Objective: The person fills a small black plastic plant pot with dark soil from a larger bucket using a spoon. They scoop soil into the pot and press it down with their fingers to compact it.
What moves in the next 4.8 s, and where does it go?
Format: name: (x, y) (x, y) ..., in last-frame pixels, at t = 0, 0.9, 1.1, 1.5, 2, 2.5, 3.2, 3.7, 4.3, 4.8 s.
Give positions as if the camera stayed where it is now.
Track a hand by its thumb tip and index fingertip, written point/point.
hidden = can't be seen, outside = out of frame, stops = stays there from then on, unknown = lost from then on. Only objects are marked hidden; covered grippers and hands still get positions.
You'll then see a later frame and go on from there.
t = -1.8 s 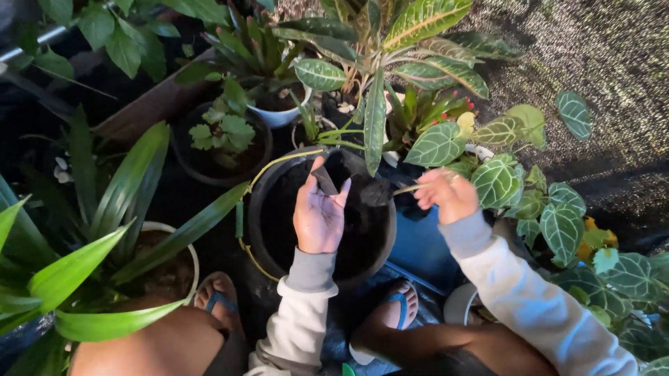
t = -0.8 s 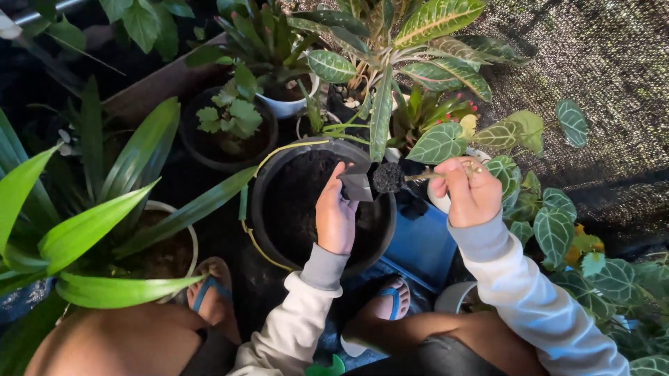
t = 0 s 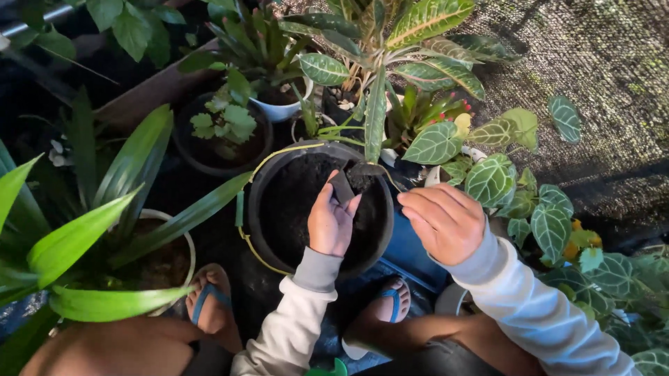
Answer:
small black plastic plant pot: (343, 189) (350, 188) (348, 190) (348, 186) (349, 189) (322, 182) (323, 182) (327, 182) (323, 186) (332, 188)
metal spoon: (389, 178) (377, 185) (377, 189) (378, 186) (376, 191) (386, 179) (359, 222) (358, 224) (390, 182) (410, 175)
left hand: (328, 186)/(334, 171) (332, 188)/(342, 175) (330, 189)/(340, 175) (331, 188)/(339, 173) (328, 189)/(338, 174) (301, 181)/(316, 170) (300, 189)/(307, 167) (320, 207)/(308, 163) (309, 191)/(312, 167) (307, 185)/(317, 172)
right hand: (402, 210)/(400, 202) (389, 210)/(388, 206) (391, 215)/(389, 212) (391, 213)/(389, 208) (392, 215)/(388, 212) (419, 179)/(409, 177) (366, 219)/(364, 221) (372, 212)/(365, 216) (420, 175)/(410, 172) (456, 165)/(440, 167)

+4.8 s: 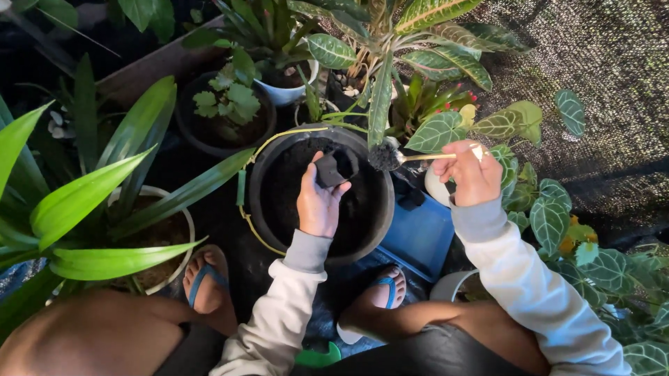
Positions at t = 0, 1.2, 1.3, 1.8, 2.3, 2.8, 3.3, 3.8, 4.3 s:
metal spoon: (414, 158) (368, 166) (364, 175) (369, 168) (390, 151) (361, 209) (356, 211) (359, 211) (371, 192)
left hand: (310, 165)/(320, 153) (315, 166)/(337, 163) (316, 165)/(339, 161) (319, 165)/(333, 155) (312, 168)/(320, 155) (307, 170)/(319, 165) (315, 172)/(329, 159) (320, 171)/(333, 157) (307, 166)/(319, 151)
right hand: (461, 148)/(444, 151) (388, 198)/(384, 192) (379, 202)/(377, 196) (386, 198)/(381, 193) (423, 183)/(411, 177) (366, 216)/(370, 217) (363, 209)/(365, 213) (367, 205)/(364, 206) (399, 179)/(387, 181)

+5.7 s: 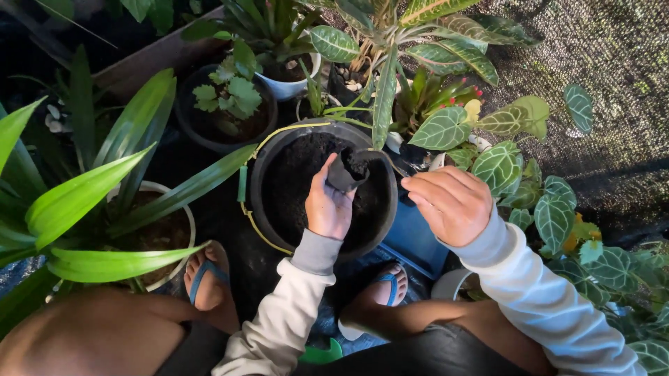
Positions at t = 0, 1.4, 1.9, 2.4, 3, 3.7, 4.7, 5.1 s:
small black plastic plant pot: (347, 172) (340, 168) (342, 169) (336, 167) (334, 166) (345, 169) (356, 171) (338, 171)
metal spoon: (389, 162) (364, 207) (364, 205) (367, 202) (404, 169) (423, 156) (411, 156) (365, 169)
left hand: (323, 167)/(333, 154) (317, 164)/(327, 152) (319, 166)/(329, 153) (313, 163)/(323, 151) (311, 161)/(322, 147) (321, 166)/(331, 152) (330, 169)/(337, 154) (319, 166)/(330, 152)
right hand: (409, 192)/(402, 185) (369, 212)/(374, 213) (372, 203)/(371, 210) (388, 190)/(378, 194) (440, 153)/(425, 156) (472, 145)/(453, 149) (446, 162)/(436, 162) (376, 206)/(372, 195)

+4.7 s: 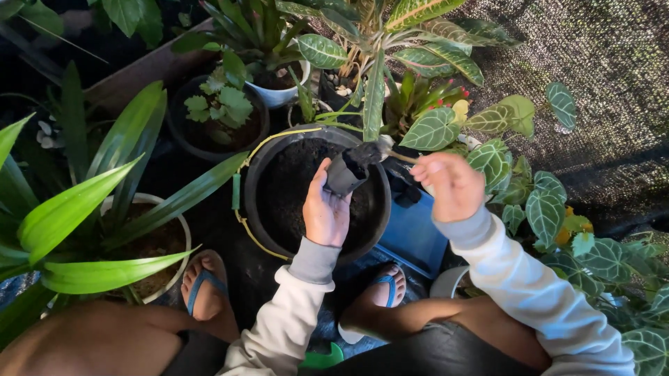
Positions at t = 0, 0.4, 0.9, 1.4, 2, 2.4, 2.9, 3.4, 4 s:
small black plastic plant pot: (346, 173) (329, 174) (333, 177) (332, 176) (335, 177) (334, 177) (322, 170) (331, 170) (332, 174)
metal spoon: (398, 157) (352, 171) (362, 166) (371, 170) (373, 163) (369, 171) (388, 155) (359, 211) hidden
left hand: (321, 173)/(327, 159) (309, 171)/(320, 157) (311, 171)/(321, 156) (309, 168)/(319, 155) (312, 167)/(321, 155) (312, 171)/(321, 155) (298, 167)/(306, 150) (306, 166)/(314, 148) (307, 166)/(322, 152)
right hand: (432, 161)/(422, 162) (364, 206)/(360, 196) (388, 197)/(379, 193) (401, 202)/(390, 197) (398, 195)/(388, 190) (394, 198)/(385, 197) (429, 173)/(412, 173) (365, 215)/(361, 212) (357, 235)/(358, 217)

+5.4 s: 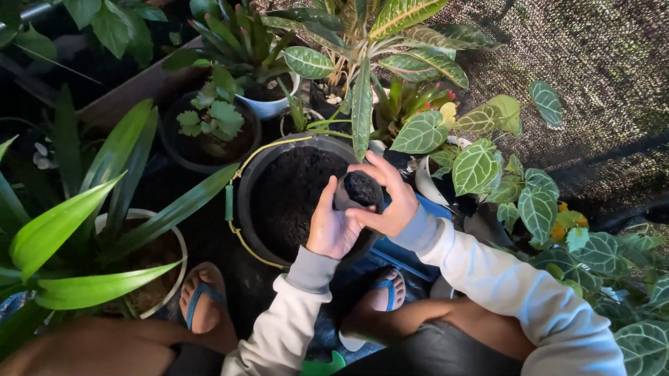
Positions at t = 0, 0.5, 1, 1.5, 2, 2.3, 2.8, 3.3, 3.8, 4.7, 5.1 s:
small black plastic plant pot: (358, 192) (368, 186) (356, 194) (353, 191) (368, 183) (353, 195) (378, 181) (358, 194) (348, 194) (359, 196) (364, 198)
left hand: (332, 170)/(367, 178) (324, 177)/(352, 178) (329, 177)/(346, 168) (324, 180)/(344, 171) (321, 181)/(341, 170) (317, 182)/(344, 170) (311, 179)/(341, 167) (315, 180)/(349, 168) (313, 186)/(339, 168) (334, 181)/(369, 183) (343, 176)/(365, 178)
right hand: (347, 210)/(375, 150) (357, 206)/(390, 144) (350, 212)/(372, 150) (351, 209)/(376, 149) (359, 204)/(390, 142) (345, 217)/(371, 146) (366, 204)/(416, 139) (346, 210)/(368, 151) (352, 215)/(382, 140) (351, 221)/(370, 154) (351, 219)/(368, 155)

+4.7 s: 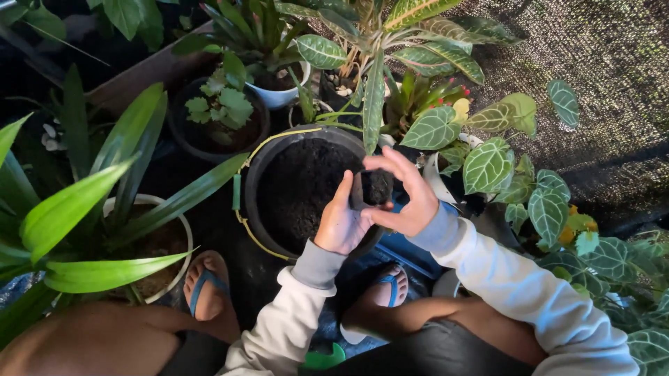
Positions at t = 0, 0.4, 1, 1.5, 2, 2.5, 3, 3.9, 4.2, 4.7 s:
small black plastic plant pot: (371, 189) (376, 191) (366, 190) (398, 178) (379, 186) (367, 192) (367, 189) (368, 190) (393, 179) (359, 188)
left hand: (346, 173)/(381, 176) (356, 168)/(376, 171) (336, 171)/(367, 166) (330, 168)/(365, 163) (333, 170)/(368, 162) (335, 172)/(367, 165) (329, 168)/(367, 162) (343, 172)/(364, 164) (334, 171)/(364, 164) (336, 173)/(352, 159)
right hand: (362, 213)/(387, 146) (362, 212)/(384, 147) (363, 219)/(389, 142) (383, 204)/(435, 130) (369, 208)/(399, 139) (357, 213)/(375, 146) (369, 215)/(396, 135) (361, 211)/(380, 143) (377, 203)/(424, 130) (364, 222)/(383, 144)

